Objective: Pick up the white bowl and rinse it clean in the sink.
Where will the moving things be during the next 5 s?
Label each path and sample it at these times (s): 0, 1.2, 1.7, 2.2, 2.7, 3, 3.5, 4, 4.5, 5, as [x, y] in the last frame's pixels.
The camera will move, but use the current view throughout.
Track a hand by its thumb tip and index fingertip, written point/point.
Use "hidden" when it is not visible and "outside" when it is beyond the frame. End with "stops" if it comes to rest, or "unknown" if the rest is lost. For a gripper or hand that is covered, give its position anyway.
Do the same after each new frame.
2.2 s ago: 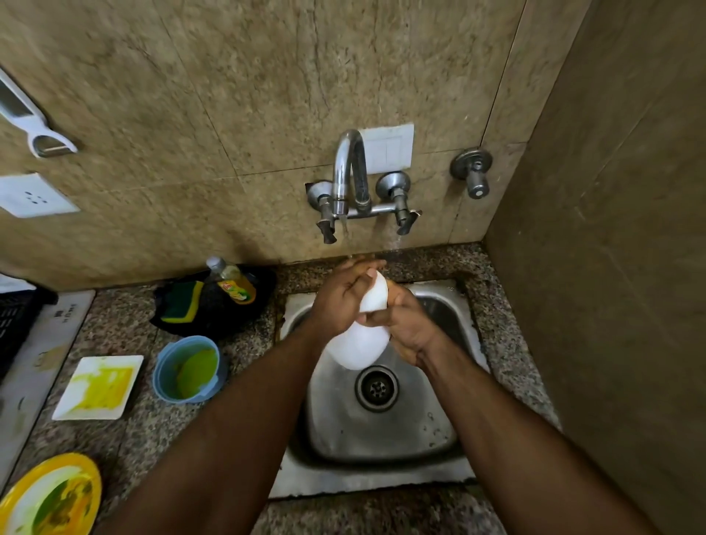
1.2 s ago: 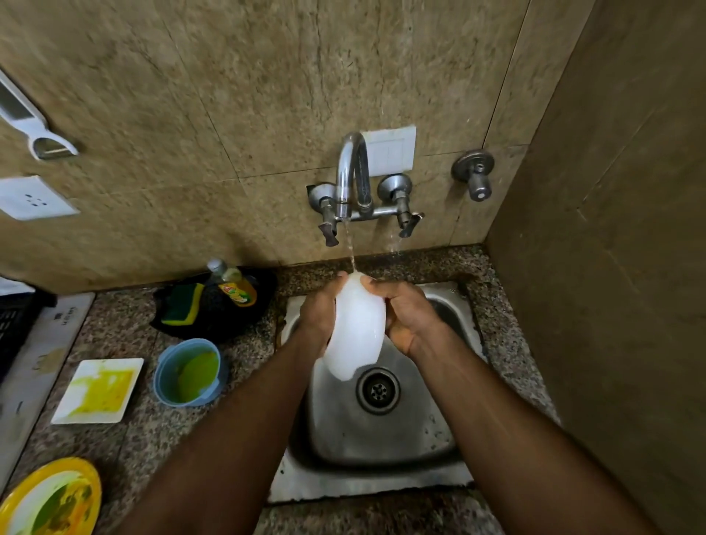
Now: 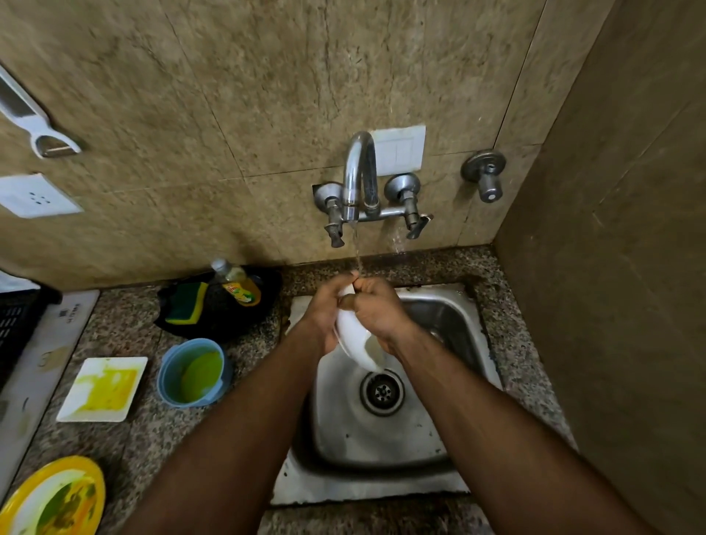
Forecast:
white bowl: [357, 331] [371, 309] [354, 319] [358, 322] [351, 317] [351, 313] [345, 300] [348, 312] [349, 311] [328, 332]
left hand: [356, 279]/[366, 290] [349, 308]/[352, 303] [333, 329]/[338, 291] [338, 329]/[336, 288] [321, 331]/[315, 301] [308, 315]/[304, 285] [287, 287]/[293, 260] [293, 300]/[299, 272] [293, 301]/[301, 273] [276, 322]/[283, 298]
right hand: [342, 305]/[334, 299] [361, 360]/[345, 330] [413, 217]/[424, 234] [402, 262]/[412, 264] [389, 291]/[383, 285] [390, 287]/[386, 270] [393, 278]/[383, 253] [394, 289]/[384, 266] [396, 289]/[386, 265] [403, 311]/[384, 331]

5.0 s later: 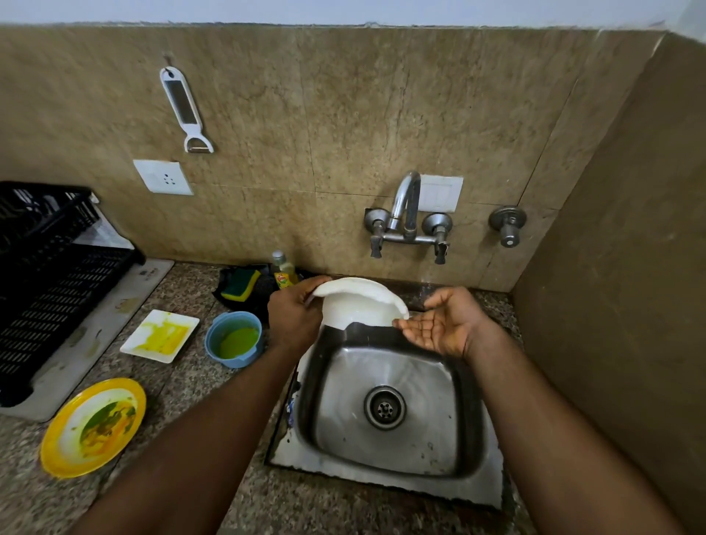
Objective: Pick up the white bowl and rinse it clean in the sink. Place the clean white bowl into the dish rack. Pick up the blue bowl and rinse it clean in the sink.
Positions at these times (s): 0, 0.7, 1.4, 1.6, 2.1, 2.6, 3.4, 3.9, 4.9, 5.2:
white bowl: [360, 303] [304, 311] [103, 277] [84, 272] [74, 267] [79, 277] stops
blue bowl: [234, 339] [234, 339] [234, 339] [234, 339] [234, 339] [234, 339] [234, 339] [234, 339] [264, 344] [324, 324]
left hand: [319, 295]/[329, 278] [278, 324]/[276, 300] [61, 328]/[57, 334] [55, 322]/[43, 328] [57, 319]/[38, 320] [52, 330]/[36, 327] [53, 324]/[37, 330] [122, 325]/[122, 331] [232, 336]/[227, 345] [296, 309]/[306, 326]
right hand: [419, 309]/[400, 325] [341, 303]/[335, 303] [126, 274]/[131, 270] [104, 270]/[112, 266] [81, 265]/[88, 262] [81, 268]/[88, 267] [99, 288]/[100, 278] [146, 311]/[141, 311] [284, 345]/[278, 339] [353, 327]/[341, 315]

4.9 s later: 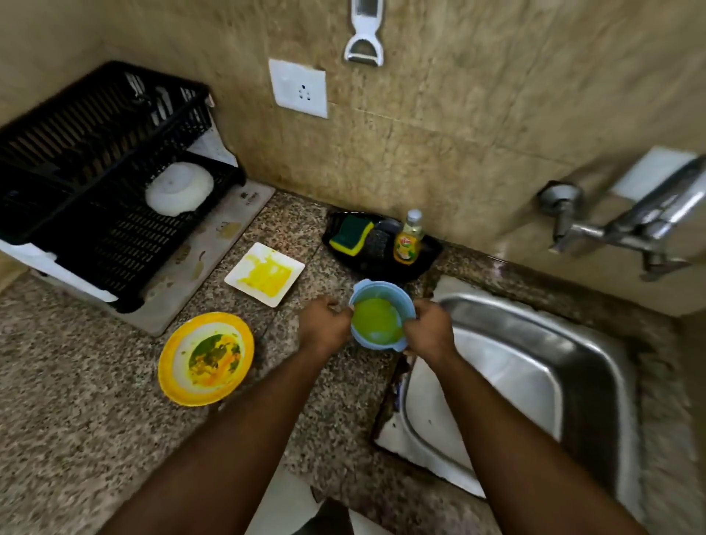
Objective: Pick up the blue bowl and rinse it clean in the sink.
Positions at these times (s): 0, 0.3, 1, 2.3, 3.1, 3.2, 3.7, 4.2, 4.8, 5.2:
blue bowl: [381, 315] [471, 317] [580, 324] [536, 332] [544, 312] [541, 324] [537, 328] [535, 326] [555, 311] [547, 325]
left hand: [357, 304]/[343, 308] [443, 295]/[445, 315] [544, 299]/[546, 315] [529, 302]/[525, 318] [538, 328]/[542, 305] [526, 331]/[526, 314] [518, 327]/[522, 317] [513, 337]/[523, 317] [518, 309]/[514, 287] [518, 317]/[518, 312]
right hand: [410, 326]/[402, 316] [513, 335]/[497, 315] [671, 248]/[666, 270] [564, 357]/[546, 349] [556, 358]/[538, 350] [557, 364]/[552, 350] [556, 365]/[564, 349] [572, 343]/[564, 338] [534, 349]/[534, 357] [578, 337]/[565, 336]

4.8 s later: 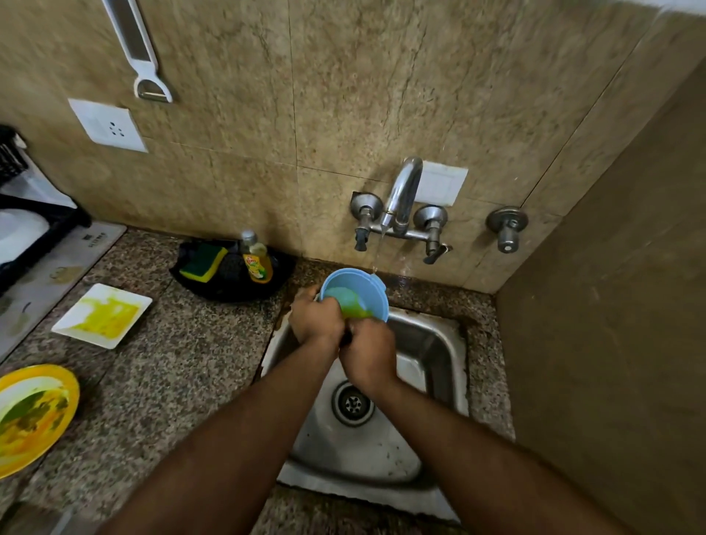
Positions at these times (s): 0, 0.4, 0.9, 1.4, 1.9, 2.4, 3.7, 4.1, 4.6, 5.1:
blue bowl: [354, 300] [354, 314] [358, 297] [353, 294] [351, 314] [356, 310] [366, 292] [357, 301] [359, 299] [375, 291]
left hand: [327, 304]/[330, 286] [328, 312]/[334, 307] [349, 285]/[344, 282] [339, 298]/[349, 285] [331, 318]/[339, 310] [336, 313]/[347, 296] [347, 288]/[357, 276] [339, 295]/[351, 287] [339, 293]/[344, 286] [352, 277]/[360, 286]
right hand: [344, 338]/[345, 345] [381, 320]/[381, 322] [378, 324]/[378, 318] [388, 309]/[376, 300] [386, 318]/[377, 318] [390, 323]/[391, 319] [399, 279]/[395, 276] [391, 312]/[371, 294] [349, 336]/[353, 332] [356, 330]/[358, 325]

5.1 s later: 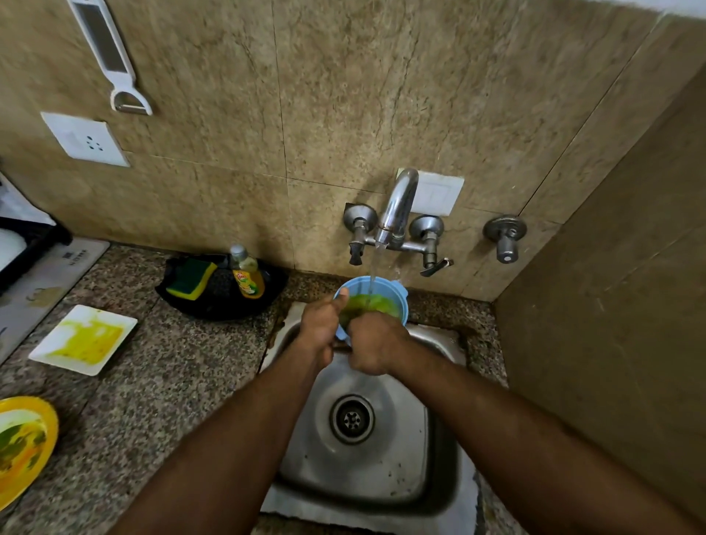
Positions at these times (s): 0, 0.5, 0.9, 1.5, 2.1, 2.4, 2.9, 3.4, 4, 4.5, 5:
blue bowl: [372, 307] [355, 338] [361, 354] [362, 381] [355, 336] [358, 317] [349, 318] [351, 319] [350, 341] [374, 340] [376, 340]
left hand: [348, 293]/[357, 301] [338, 340]/[346, 323] [340, 354]/[345, 347] [344, 345]/[351, 366] [343, 348]/[345, 336] [335, 323]/[345, 299] [324, 317]/[339, 301] [325, 323]/[334, 302] [333, 352]/[337, 334] [352, 346]/[350, 327] [355, 342]/[357, 308]
right hand: [353, 350]/[355, 344] [366, 368]/[361, 358] [378, 384]/[377, 383] [377, 364]/[375, 362] [368, 378]/[360, 368] [361, 347]/[365, 332] [369, 338]/[366, 314] [338, 367]/[326, 355] [383, 352]/[370, 319] [378, 337]/[387, 324] [380, 346]/[381, 327]

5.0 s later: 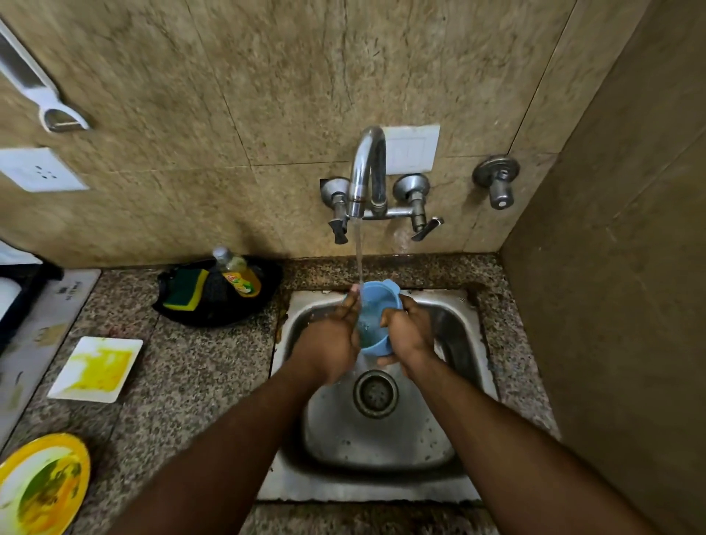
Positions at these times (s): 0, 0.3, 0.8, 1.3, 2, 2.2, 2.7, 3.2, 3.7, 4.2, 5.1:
blue bowl: [377, 317] [368, 318] [369, 322] [359, 312] [355, 317] [354, 316] [333, 306] [344, 316] [360, 312] [361, 307] [365, 326]
left hand: [356, 323]/[353, 288] [339, 297]/[335, 308] [360, 287]/[335, 316] [335, 290]/[349, 290] [335, 285]/[345, 289] [332, 285]/[343, 288] [308, 280]/[315, 280] [336, 330]/[330, 310] [380, 346]/[370, 327] [363, 334]/[366, 326] [354, 326]/[359, 340]
right hand: [381, 323]/[380, 303] [383, 329]/[378, 309] [390, 322]/[380, 310] [374, 286]/[381, 279] [371, 285]/[365, 293] [365, 282]/[364, 292] [357, 307]/[350, 303] [366, 303]/[371, 299] [383, 312]/[380, 309] [383, 311]/[374, 305] [383, 317]/[380, 300]

